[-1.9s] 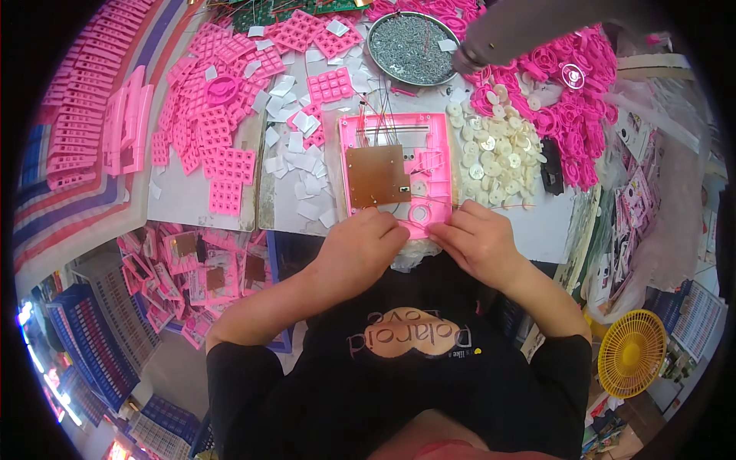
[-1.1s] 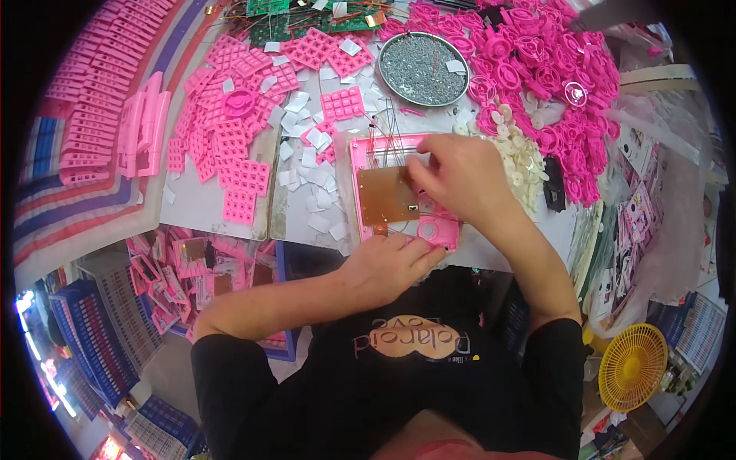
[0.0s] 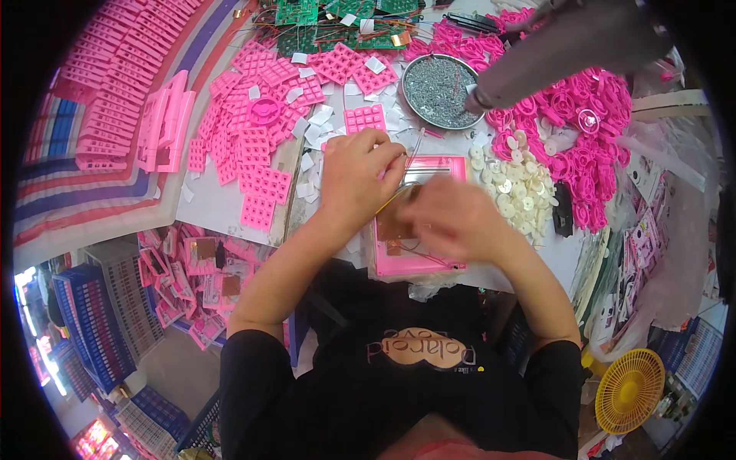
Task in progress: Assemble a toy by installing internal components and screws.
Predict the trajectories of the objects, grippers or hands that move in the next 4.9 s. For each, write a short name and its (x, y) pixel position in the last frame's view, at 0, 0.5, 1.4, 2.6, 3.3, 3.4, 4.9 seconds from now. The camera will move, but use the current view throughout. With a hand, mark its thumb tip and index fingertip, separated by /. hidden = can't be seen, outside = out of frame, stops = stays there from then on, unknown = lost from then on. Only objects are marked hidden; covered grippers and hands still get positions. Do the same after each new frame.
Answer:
thin colored circuit board wires: (403, 178) (420, 177) (433, 200) (430, 194) (417, 176) (417, 174) (395, 188)
left hand: (402, 162)/(400, 152) (413, 184)/(414, 178) (422, 186)/(419, 179) (424, 181)/(423, 177) (410, 168)/(403, 157) (411, 173)/(404, 163) (377, 192)/(375, 188)
right hand: (422, 225)/(408, 206) (443, 183)/(445, 179) (444, 213)/(445, 205) (442, 216)/(438, 198) (443, 208)/(444, 191) (441, 204)/(442, 187) (470, 34)/(486, 11)

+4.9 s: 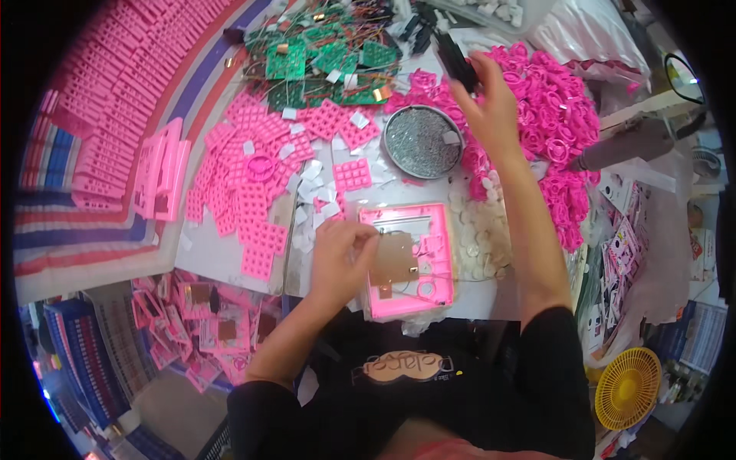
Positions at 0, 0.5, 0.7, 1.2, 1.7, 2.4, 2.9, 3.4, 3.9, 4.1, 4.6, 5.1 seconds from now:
gray electric screwdriver: (627, 147) (627, 147) (627, 147) (627, 147) (627, 147) (627, 147) (529, 54) (569, 239) (535, 284) (534, 262) (519, 266) (490, 273)
black plastic module: (457, 61) (412, 253) (409, 256) (406, 263) (403, 265) (409, 266) (409, 266) (425, 265) (422, 265) (412, 265) (420, 272) (418, 272)
left hand: (372, 239)/(371, 235) (388, 245)/(388, 239) (389, 245)/(388, 240) (385, 253)/(393, 247) (394, 251)/(393, 244) (400, 212)/(398, 206) (426, 151)/(419, 149) (417, 248)/(418, 242) (409, 266)/(410, 256) (397, 279)/(389, 252) (389, 292)/(387, 267) (395, 294)/(391, 266)
right hand: (455, 83)/(469, 59) (426, 270)/(419, 234) (428, 272)/(419, 238) (426, 274)/(409, 246) (425, 273)/(412, 252) (441, 265)/(435, 225) (534, 53)/(539, 28) (537, 263)/(529, 198) (471, 310)/(471, 256) (473, 293)/(475, 243) (461, 297)/(459, 260) (433, 297)/(434, 263)

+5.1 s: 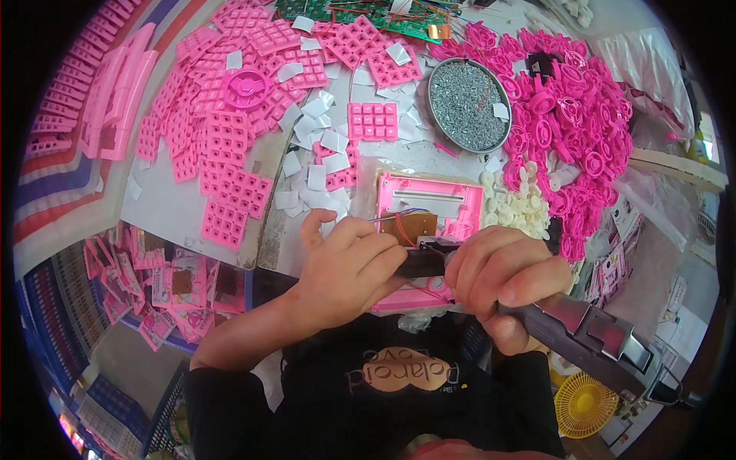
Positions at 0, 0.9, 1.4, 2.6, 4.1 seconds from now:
gray electric screwdriver: (575, 333) (577, 332) (640, 145) (630, 170) (561, 321)
right hand: (488, 337)/(505, 300) (480, 342)/(480, 297) (516, 263)/(524, 218) (609, 164)/(623, 94) (467, 306)/(508, 270)

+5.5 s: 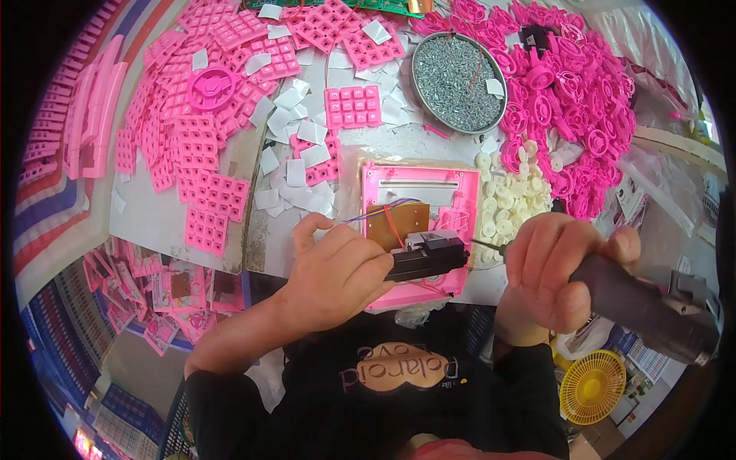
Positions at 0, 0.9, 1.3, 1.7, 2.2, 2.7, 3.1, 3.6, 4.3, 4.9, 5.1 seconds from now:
gray electric screwdriver: (627, 301) (626, 281) (626, 278) (636, 235) (628, 63) (631, 159) (580, 288) (580, 307) (623, 254) (683, 84) (683, 84)
black plastic module: (425, 256) (427, 255) (426, 256) (423, 258) (447, 302) (447, 302) (411, 255) (413, 255) (425, 254) (463, 263) (543, 277)
thin colored circuit board wires: (385, 210) (385, 210) (385, 210) (385, 210) (385, 210) (385, 210) (385, 210) (385, 210) (385, 210) (405, 209) (409, 212)
left hand: (382, 286)/(388, 262) (379, 281)/(408, 249) (378, 282)/(406, 251) (379, 281)/(401, 240) (606, 199)/(644, 83) (456, 291)/(494, 208) (394, 274)/(395, 242) (396, 275)/(398, 245) (394, 278)/(397, 245) (389, 235)/(392, 223) (389, 230)/(390, 219)
right hand: (557, 311)/(624, 232) (571, 279)/(611, 198) (572, 273)/(610, 191) (607, 238)/(640, 150) (554, 137)/(587, 97) (564, 220)/(596, 137) (472, 321)/(504, 274) (461, 326)/(496, 281) (520, 350)/(591, 177) (481, 276)/(492, 243) (535, 289)/(557, 270)

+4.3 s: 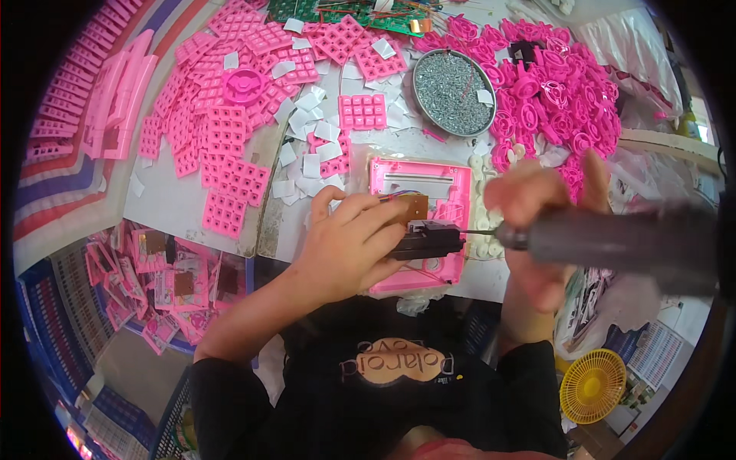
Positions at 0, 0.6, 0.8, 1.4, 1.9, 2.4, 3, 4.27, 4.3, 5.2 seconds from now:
gray electric screwdriver: (609, 242) (655, 79) stops
black plastic module: (425, 240) (459, 248) (535, 268) (550, 267) stops
black plastic module: hidden hidden hidden hidden hidden hidden hidden (634, 132) (634, 132) (411, 229)
thin colored circuit board wires: (398, 194) (408, 199) (412, 202) (409, 206) (415, 204) (411, 202) (410, 201) (413, 195) (400, 195) (412, 195)
left hand: (397, 266)/(400, 232) (393, 224)/(396, 213) (393, 220)/(394, 209) (390, 220)/(392, 210) (397, 223)/(401, 213) (388, 230)/(403, 222) (391, 229)/(405, 225) (389, 203)/(393, 198) (387, 202)/(391, 198) (385, 219)/(394, 210)
right hand: (514, 299)/(556, 148) (476, 266)/(485, 231) (529, 283)/(549, 262) (539, 274)/(562, 267) (415, 230)/(422, 215) (417, 256)/(420, 209) (415, 262)/(412, 210) (627, 110)/(623, 101) (639, 137)/(636, 128) (427, 247)/(422, 209)

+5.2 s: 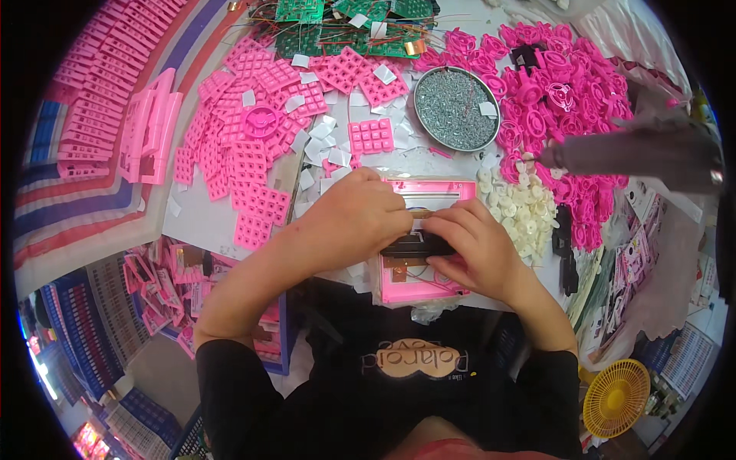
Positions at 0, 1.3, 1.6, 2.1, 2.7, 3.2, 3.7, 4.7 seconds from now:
gray electric screwdriver: (638, 155) (638, 155) (638, 155) (638, 155) (638, 155) (634, 103) (636, 81) (646, 263)
black plastic module: (419, 243) (419, 243) (415, 244) (407, 248) (427, 243) (432, 246) (483, 287) (443, 241)
left hand: (395, 235)/(403, 226) (404, 233)/(401, 228) (405, 232)/(397, 224) (406, 231)/(400, 222) (406, 229)/(400, 224) (411, 219)/(407, 203) (601, 112)/(625, 12) (439, 227)/(436, 209)
right hand: (437, 259)/(427, 224) (434, 261)/(428, 229) (435, 260)/(427, 232) (438, 259)/(428, 233) (680, 160)/(689, 151) (559, 87)/(564, 70) (503, 83)/(519, 56) (551, 251)/(575, 181)

